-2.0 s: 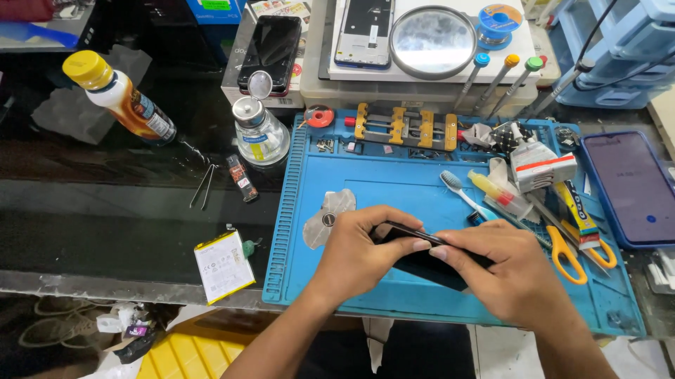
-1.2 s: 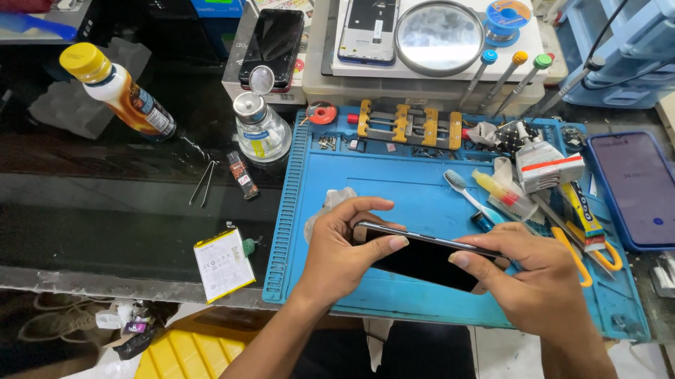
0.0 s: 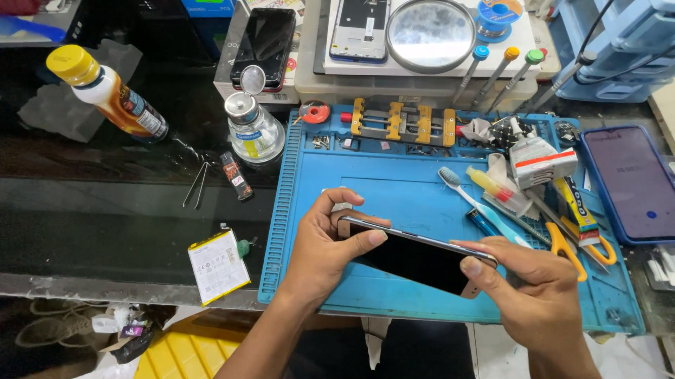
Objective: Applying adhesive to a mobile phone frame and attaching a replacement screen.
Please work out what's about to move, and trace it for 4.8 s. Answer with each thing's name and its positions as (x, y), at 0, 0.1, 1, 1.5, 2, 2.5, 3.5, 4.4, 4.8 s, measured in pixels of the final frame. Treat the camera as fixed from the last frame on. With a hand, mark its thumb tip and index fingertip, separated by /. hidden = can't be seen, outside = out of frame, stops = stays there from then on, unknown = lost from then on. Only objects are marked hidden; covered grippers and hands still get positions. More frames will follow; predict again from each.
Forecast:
gold smartphone with black screen: (416, 258) (416, 258) (436, 270) (417, 258) (410, 259) (408, 241) (387, 246) stops
small crumpled whitish cleaning cloth: (477, 131) (477, 131) (477, 131) (477, 131) (477, 131) (477, 131) (386, 87) hidden hidden
left hand: (383, 235)/(361, 205) (382, 235)/(360, 207) (445, 219)/(449, 214) (443, 199)/(440, 188) (422, 327)/(379, 243) (379, 286)/(384, 222) (342, 254)/(344, 237) (314, 243)/(316, 228) (312, 243)/(313, 228)
right hand: (466, 261)/(460, 241) (466, 262)/(459, 242) (455, 238)/(454, 221) (452, 234)/(449, 209) (439, 239)/(448, 208) (546, 169)/(537, 149) (397, 88)/(385, 80) (263, 118)/(239, 112) (273, 114)/(240, 112)

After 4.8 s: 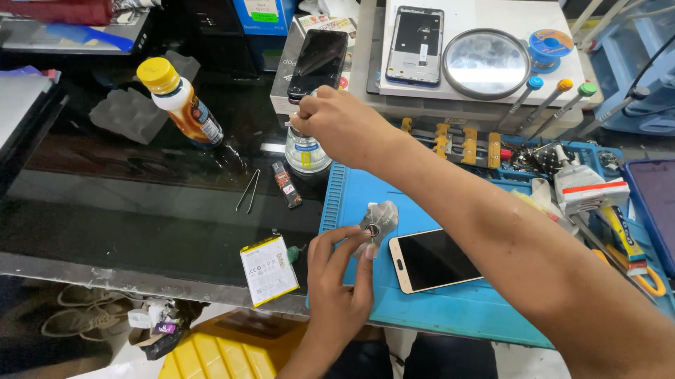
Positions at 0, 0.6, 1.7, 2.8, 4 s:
small crumpled whitish cleaning cloth: hidden (301, 119) (415, 248) (493, 261) (501, 245)
left hand: (369, 250)/(369, 235) (367, 248)/(369, 236) (344, 249)/(363, 244) (412, 260)/(410, 233) (418, 264)/(404, 232)
right hand: (327, 126)/(296, 123) (326, 130)/(296, 122) (441, 283)/(406, 262) (496, 310)/(477, 264) (512, 278)/(490, 243)

